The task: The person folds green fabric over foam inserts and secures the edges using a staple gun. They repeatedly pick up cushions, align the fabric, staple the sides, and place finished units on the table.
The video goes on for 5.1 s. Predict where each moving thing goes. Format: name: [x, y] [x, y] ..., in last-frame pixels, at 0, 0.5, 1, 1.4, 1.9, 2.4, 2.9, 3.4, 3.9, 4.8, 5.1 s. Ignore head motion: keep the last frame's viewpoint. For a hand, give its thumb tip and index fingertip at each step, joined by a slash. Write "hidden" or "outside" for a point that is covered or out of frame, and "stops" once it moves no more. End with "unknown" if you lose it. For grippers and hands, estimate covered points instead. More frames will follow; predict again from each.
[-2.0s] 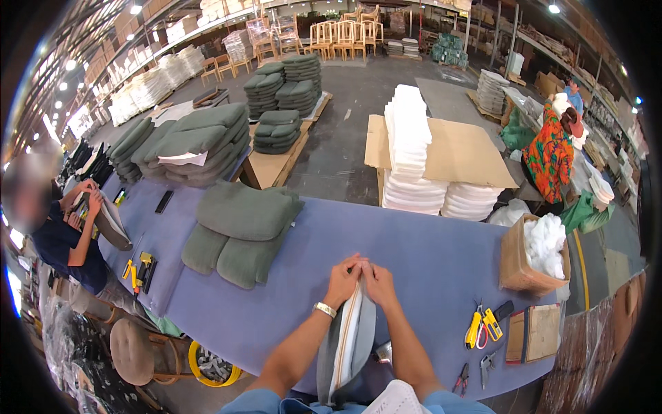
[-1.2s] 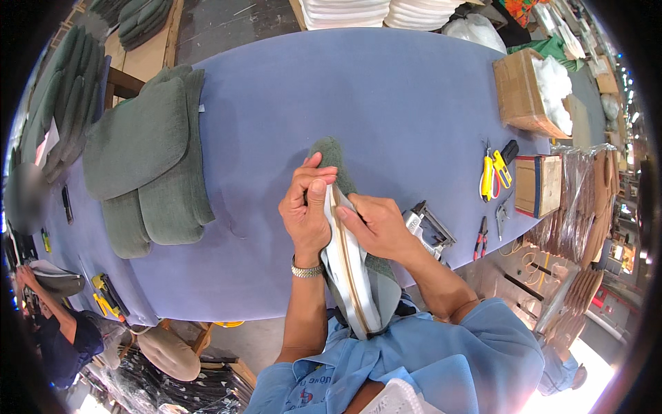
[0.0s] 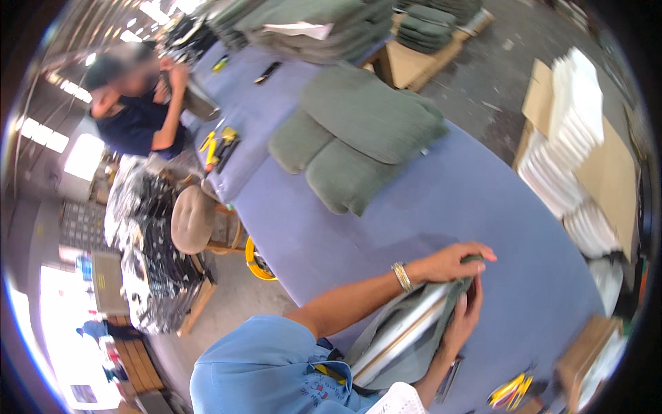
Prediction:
green fabric-covered foam cushion: [409, 331] [417, 331] [423, 326] [429, 321] [433, 316] [436, 308] [432, 317] [436, 312] [434, 312] [427, 324] [428, 324]
silver pneumatic staple gun: [450, 379] [454, 371] [497, 338] [489, 315] [491, 316] [491, 317] [475, 321] [484, 321] [487, 313] [493, 305] [491, 306]
left hand: [480, 271]/[492, 261] [481, 278]/[498, 256] [472, 282]/[486, 255] [465, 286]/[485, 257] [467, 290]/[493, 259] [467, 290]/[493, 261] [473, 277]/[494, 258] [468, 282]/[494, 260] [489, 250]/[495, 262] [497, 250]/[480, 268] [494, 250]/[478, 268]
right hand: [461, 294]/[478, 275] [431, 375]/[458, 367] [475, 350]/[491, 336] [470, 335]/[494, 290] [475, 333]/[496, 290] [473, 329]/[498, 287] [447, 341]/[492, 288] [465, 336]/[496, 286] [464, 334]/[493, 280] [476, 319]/[496, 271] [476, 316]/[494, 273]

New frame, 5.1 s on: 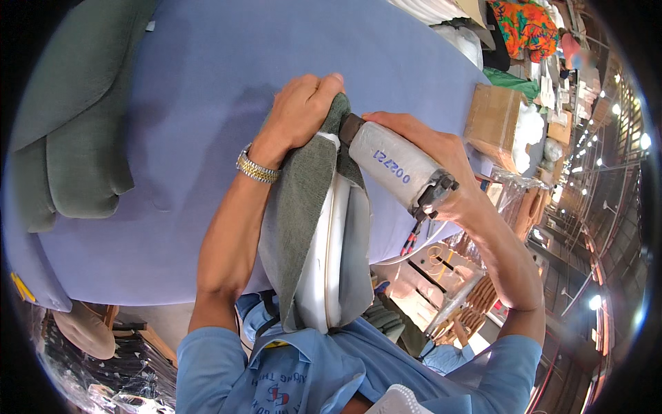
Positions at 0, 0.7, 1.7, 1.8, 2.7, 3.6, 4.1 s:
green fabric-covered foam cushion: [319, 219] [324, 289] [275, 392] [242, 384] [180, 273] outside outside
silver pneumatic staple gun: [396, 166] [364, 172] [369, 195] stops
left hand: [337, 77]/[324, 108] [455, 20]/[399, 115] outside outside [126, 314]/[113, 289] [160, 337]/[130, 286] outside/[98, 399]
right hand: [382, 190]/[370, 118] [367, 195]/[381, 166] [345, 413]/[280, 346] [274, 391]/[210, 313] [227, 256]/[227, 232] outside outside

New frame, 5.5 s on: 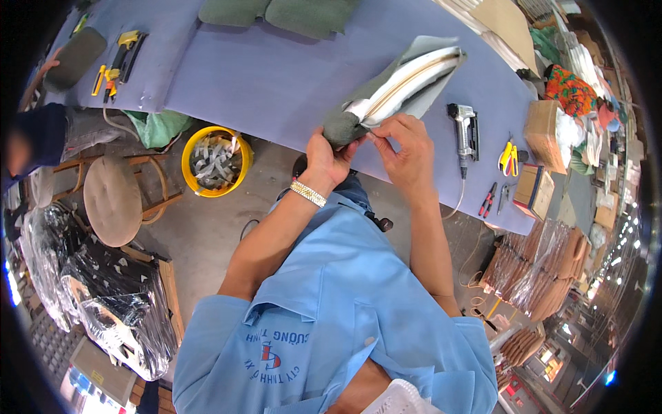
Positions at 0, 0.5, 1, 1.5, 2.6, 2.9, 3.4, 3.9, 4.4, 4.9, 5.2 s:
green fabric-covered foam cushion: [395, 91] [390, 86] [417, 76] [429, 100] [429, 103] [425, 97] [430, 100] [435, 111] [470, 106] [423, 153] [448, 156]
left hand: [323, 125]/[342, 120] [312, 133]/[311, 124] [380, 136]/[365, 113] [387, 157]/[373, 137] [385, 160]/[375, 141] [382, 157]/[369, 138] [385, 161]/[375, 133] [405, 99]/[458, 70] [472, 94]/[440, 87] [445, 151]/[442, 112] [452, 116]/[468, 96]
right hand: [371, 138]/[377, 132] [348, 145]/[353, 140] [397, 132]/[403, 128] [401, 138]/[401, 131] [395, 153]/[396, 146] [388, 147]/[392, 144] [398, 149]/[401, 148] [438, 120]/[435, 101] [481, 105]/[464, 99] [432, 143]/[419, 147] [467, 158]/[463, 158]

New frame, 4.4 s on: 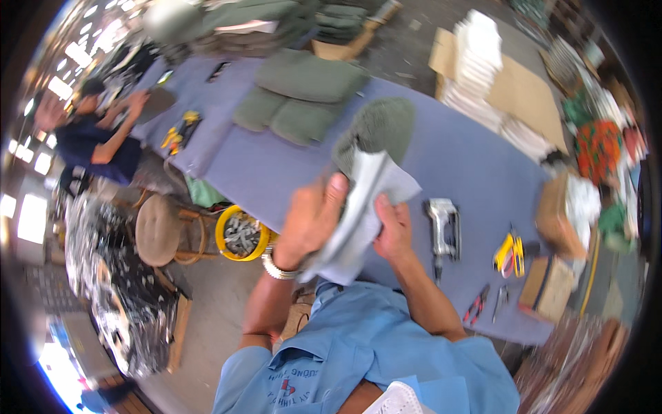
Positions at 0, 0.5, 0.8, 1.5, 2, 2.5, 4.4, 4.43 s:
green fabric-covered foam cushion: [364, 191] [365, 248] [373, 250] [372, 241] [369, 243] stops
yellow utility knife: [503, 252] [503, 252] [503, 252] [503, 245] [465, 239] [410, 242] [401, 243] [401, 243]
left hand: [340, 178]/[338, 179] [391, 245]/[389, 207] [395, 209]/[413, 187] [400, 203]/[401, 200] [397, 201]/[395, 200] [400, 209]/[398, 208] [396, 206]/[391, 207] [396, 206]/[390, 207]
right hand: [379, 189]/[364, 187] [391, 239]/[383, 245] [443, 256]/[444, 257] [495, 254]/[505, 256] [467, 226]/[460, 220] [403, 227]/[402, 229] [392, 230]/[394, 229] [392, 230]/[393, 229]

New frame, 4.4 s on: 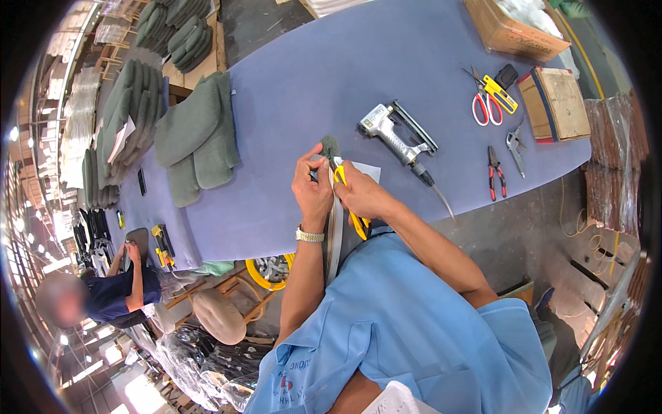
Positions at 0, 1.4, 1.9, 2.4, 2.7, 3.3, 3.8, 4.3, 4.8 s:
green fabric-covered foam cushion: [334, 207] [359, 207] [360, 197] [328, 193] [279, 208] [294, 190] [297, 165] [308, 160] [320, 160]
yellow utility knife: [349, 197] [450, 139] [430, 142] stops
left hand: [324, 160]/[321, 166] [310, 250]/[312, 250] [259, 250]/[262, 252] [282, 160]/[287, 139] [195, 244]/[184, 200] [290, 241]/[248, 242] [320, 233]/[288, 230] [324, 231]/[293, 235] [319, 251]/[296, 248]
right hand: [338, 186]/[342, 181] [431, 110]/[429, 99] [373, 112]/[373, 110] [316, 148]/[317, 147] [238, 176]/[234, 170] [255, 215]/[242, 214] [267, 228]/[238, 218] [318, 239]/[307, 237] [316, 253]/[313, 248]

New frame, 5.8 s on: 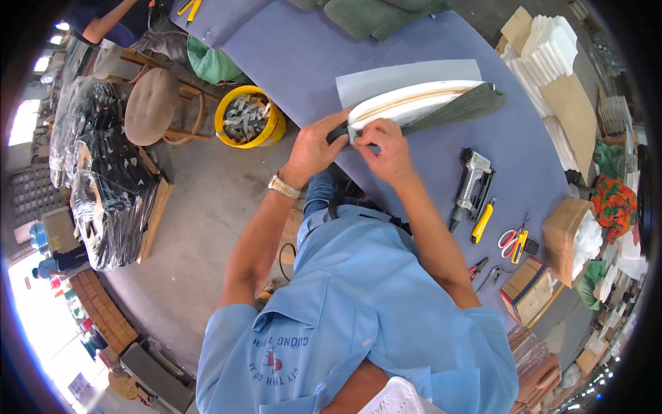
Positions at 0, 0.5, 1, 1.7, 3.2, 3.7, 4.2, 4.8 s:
green fabric-covered foam cushion: [416, 103] [416, 118] [415, 107] [416, 114] [415, 137] [416, 130] [419, 130] [418, 114]
silver pneumatic staple gun: [472, 186] [472, 186] [475, 171] [454, 199] [380, 196] [378, 188] [451, 193] [427, 179]
left hand: [344, 139]/[348, 112] [350, 156]/[340, 134] [354, 142]/[346, 122] [363, 151]/[350, 129] [350, 181]/[355, 149] [356, 171]/[349, 138] [371, 168]/[350, 137] [366, 157]/[351, 127]
right hand: [357, 145]/[363, 145] [350, 166]/[353, 164] [465, 181]/[481, 173] [440, 201]/[451, 188] [368, 213]/[374, 192] [366, 200]/[376, 187] [443, 199]/[458, 188] [434, 131]/[438, 120]

